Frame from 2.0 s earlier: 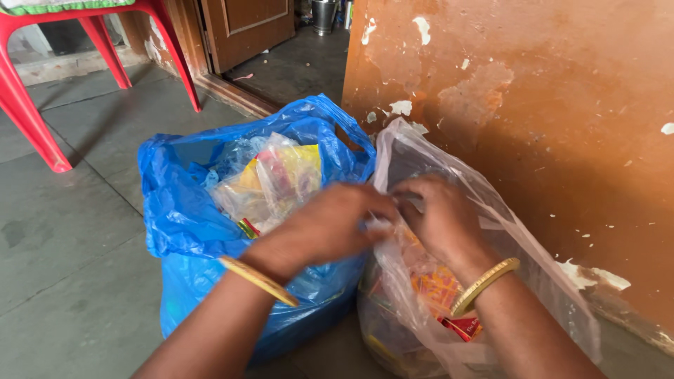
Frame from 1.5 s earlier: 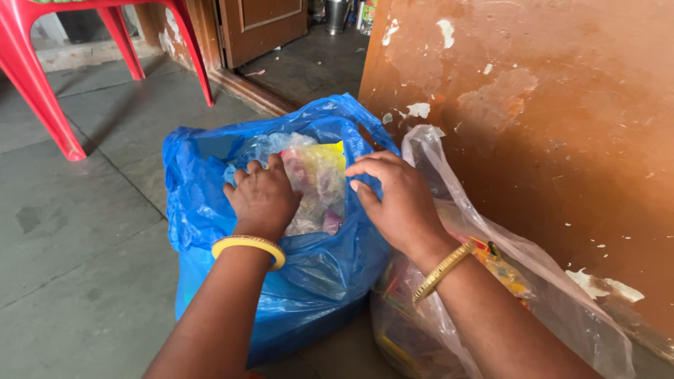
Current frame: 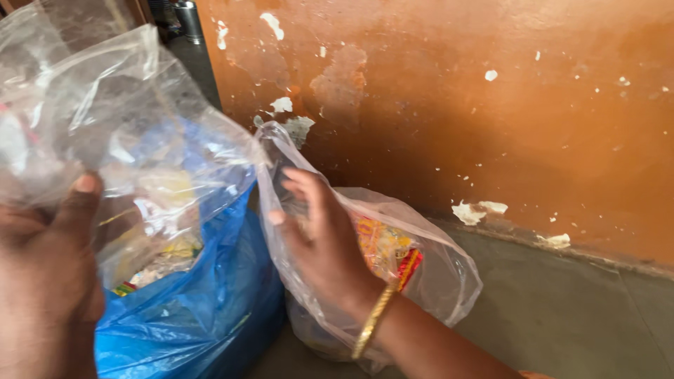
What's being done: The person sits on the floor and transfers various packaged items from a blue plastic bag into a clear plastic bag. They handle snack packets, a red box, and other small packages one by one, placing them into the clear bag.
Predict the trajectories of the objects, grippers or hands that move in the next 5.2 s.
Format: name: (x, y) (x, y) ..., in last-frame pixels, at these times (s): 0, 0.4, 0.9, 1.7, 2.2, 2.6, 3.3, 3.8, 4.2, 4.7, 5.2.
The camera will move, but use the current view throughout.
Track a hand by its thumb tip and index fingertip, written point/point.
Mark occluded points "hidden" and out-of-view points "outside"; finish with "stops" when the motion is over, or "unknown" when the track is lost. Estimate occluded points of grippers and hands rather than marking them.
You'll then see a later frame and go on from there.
large clear plastic bag: (369, 274) (369, 284) (355, 242) (378, 224) (356, 248) stops
clear plastic wrapper: (121, 142) (303, 162) (372, 239) (341, 240) (338, 249) stops
yellow and red packet: (163, 200) (163, 200) (163, 200) (163, 200) (163, 200) (163, 200) (174, 213) (117, 187) (137, 182) (135, 172) (139, 174)
left hand: (91, 183)/(67, 149) (264, 194)/(259, 172) (300, 220)/(317, 207) (351, 290)/(354, 259) (341, 246)/(340, 229) (227, 211)/(230, 197) (142, 253)/(116, 234) (67, 250)/(45, 240) (114, 255)/(101, 240) (150, 263)/(26, 188) (129, 251)/(94, 199)
right hand: (274, 221)/(286, 184) (354, 244)/(349, 231) (374, 180)/(368, 172) (366, 177)/(375, 151) (332, 203)/(327, 193) (266, 210)/(260, 197) (139, 242)/(128, 228) (115, 213)/(163, 187) (128, 189)/(145, 168) (157, 202)/(144, 186) (151, 215)/(146, 198)

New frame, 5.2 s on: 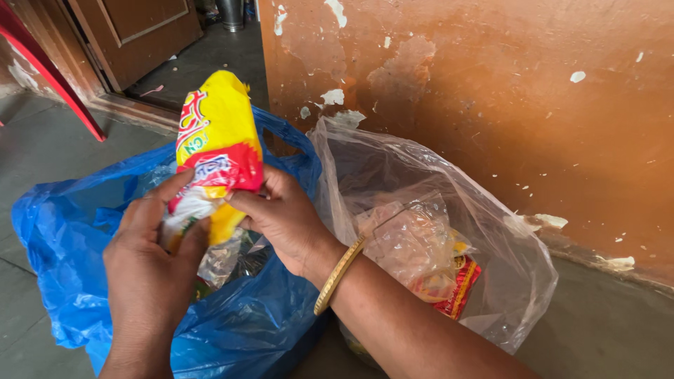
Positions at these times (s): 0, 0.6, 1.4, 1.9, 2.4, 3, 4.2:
large clear plastic bag: (432, 237) (432, 237) (396, 262) (431, 230) (503, 219) (477, 212) (454, 248)
yellow and red packet: (216, 153) (258, 102) (371, 190) (391, 236) (373, 234) (380, 224) (414, 223)
left hand: (206, 226)/(182, 173) (251, 164)/(240, 107) (358, 224)/(367, 215) (386, 237)/(385, 234) (401, 258)/(408, 245) (376, 250)/(380, 225) (189, 221)/(184, 208)
right hand: (229, 193)/(222, 176) (361, 193)/(354, 186) (455, 171)/(419, 177) (492, 144)/(456, 135) (535, 137)/(477, 121) (470, 151)/(449, 139) (237, 204)/(229, 180)

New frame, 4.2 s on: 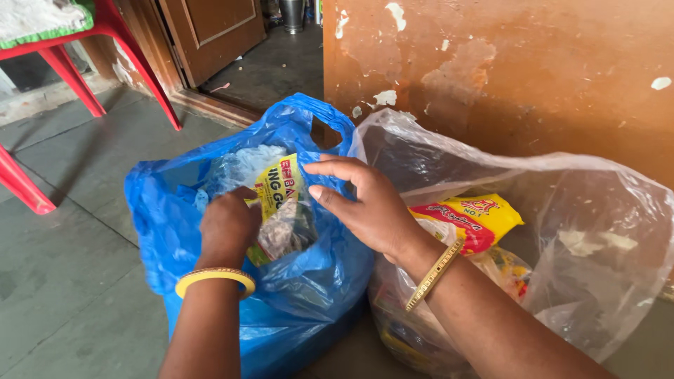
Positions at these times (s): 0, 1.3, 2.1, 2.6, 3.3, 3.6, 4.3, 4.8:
large clear plastic bag: (505, 242) (505, 242) (505, 242) (505, 242) (472, 260) (467, 238) (411, 238) (411, 238)
yellow packet with cartoon print: (276, 195) (304, 139) (317, 162) (298, 133) (505, 247) (450, 233) (434, 248) (417, 232)
left hand: (259, 204)/(255, 193) (335, 220)/(343, 192) (311, 201)/(294, 153) (304, 172)/(275, 129) (452, 252)/(471, 243) (445, 231)/(445, 232) (418, 266)/(425, 232) (390, 319)/(414, 280)
right hand: (313, 191)/(306, 170) (318, 152)/(305, 151) (329, 174)/(319, 164) (384, 197)/(379, 171) (508, 195)/(472, 178) (507, 174)/(480, 157) (437, 210)/(426, 205) (410, 245)/(401, 239)

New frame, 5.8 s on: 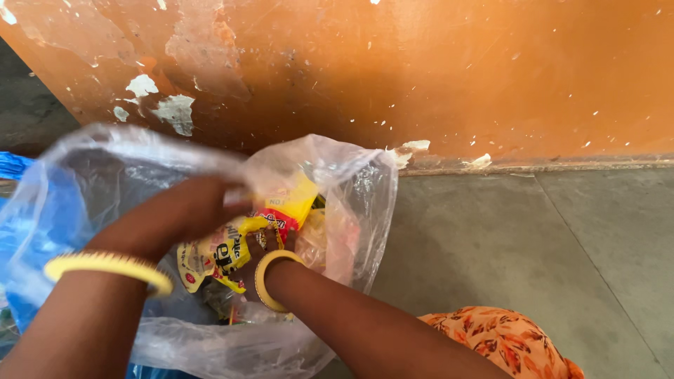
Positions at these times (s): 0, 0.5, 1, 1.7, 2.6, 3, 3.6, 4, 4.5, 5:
large clear plastic bag: (216, 253) (211, 237) (228, 258) (222, 251) stops
yellow packet with cartoon print: (221, 253) (222, 240) (199, 250) (229, 233) stops
left hand: (257, 203)/(245, 184) (237, 164)/(226, 128) (158, 191)/(151, 170) outside outside outside outside outside outside (78, 261)/outside
right hand: (247, 299)/(232, 275) (236, 268)/(228, 253) (184, 251)/(186, 244) outside outside outside outside outside outside (188, 249)/(190, 214)

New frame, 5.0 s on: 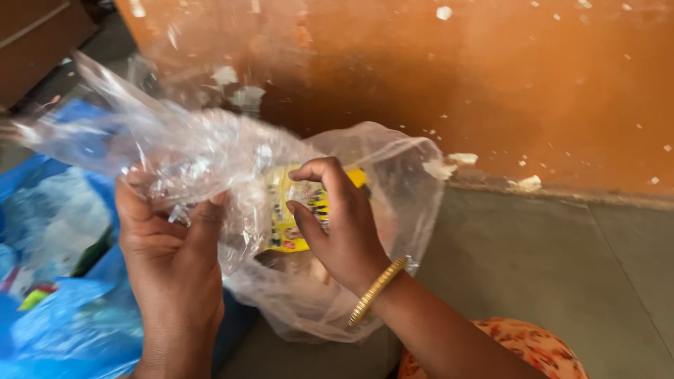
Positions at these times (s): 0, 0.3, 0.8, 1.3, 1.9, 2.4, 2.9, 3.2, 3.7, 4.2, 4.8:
large clear plastic bag: (332, 232) (291, 220) (314, 215) (317, 194) (316, 182) (290, 174) (280, 182) (297, 187) (322, 191) stops
crumpled transparent pouch: (184, 158) (262, 163) (331, 188) (279, 178) (308, 193) (311, 157) stops
green Kuber foil packet: (90, 256) (90, 256) (90, 256) (90, 256) (90, 256) (90, 256) (90, 256) (90, 256) (121, 258) (142, 260) (69, 251)
left hand: (223, 195)/(172, 159) (251, 200)/(241, 182) (280, 208)/(298, 197) (293, 201)/(301, 188) (295, 200)/(304, 184) (288, 117)/(269, 76) (275, 133)/(260, 131) (293, 152)/(277, 147) (122, 166)/(115, 158) (120, 250)/(97, 243) (23, 249)/(18, 237)
right hand: (291, 205)/(300, 176) (338, 194)/(339, 181) (371, 182)/(373, 138) (352, 174)/(368, 126) (364, 179)/(364, 147) (368, 186)/(383, 136) (370, 182)/(376, 145) (361, 185)/(359, 155) (244, 214)/(229, 201) (52, 254)/(16, 239) (76, 290)/(42, 200)

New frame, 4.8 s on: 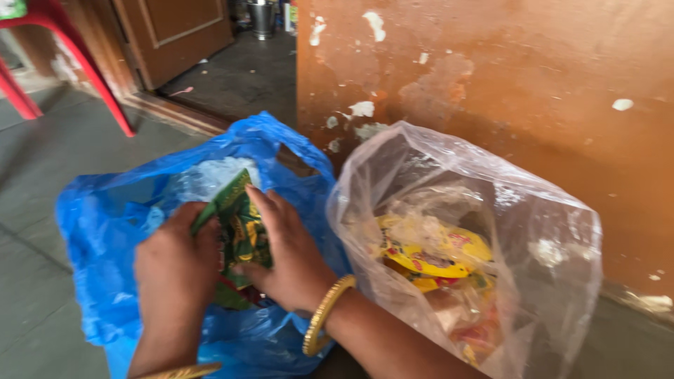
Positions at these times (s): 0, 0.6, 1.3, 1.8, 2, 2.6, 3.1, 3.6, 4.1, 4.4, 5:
green Kuber foil packet: (238, 234) (264, 232) (273, 177) (267, 195) (240, 159) (217, 142) (193, 183) (199, 167) (327, 156) (406, 233) (432, 244)
left hand: (212, 221)/(209, 209) (248, 222)/(247, 202) (258, 248)/(196, 183) (237, 230)/(210, 189) (198, 209)/(176, 184) (145, 196)/(166, 170) (102, 212)/(129, 184) (128, 197)/(151, 168) (300, 220)/(261, 196) (375, 248)/(349, 222) (389, 242)/(399, 217)
right hand: (238, 271)/(253, 188) (242, 226)/(280, 168) (292, 158)/(325, 135) (280, 177)/(332, 130) (261, 209)/(315, 148) (269, 246)/(269, 212) (275, 240)/(284, 205) (270, 225)/(278, 180) (386, 236)/(383, 204) (422, 260)/(418, 236) (429, 276)/(444, 241)

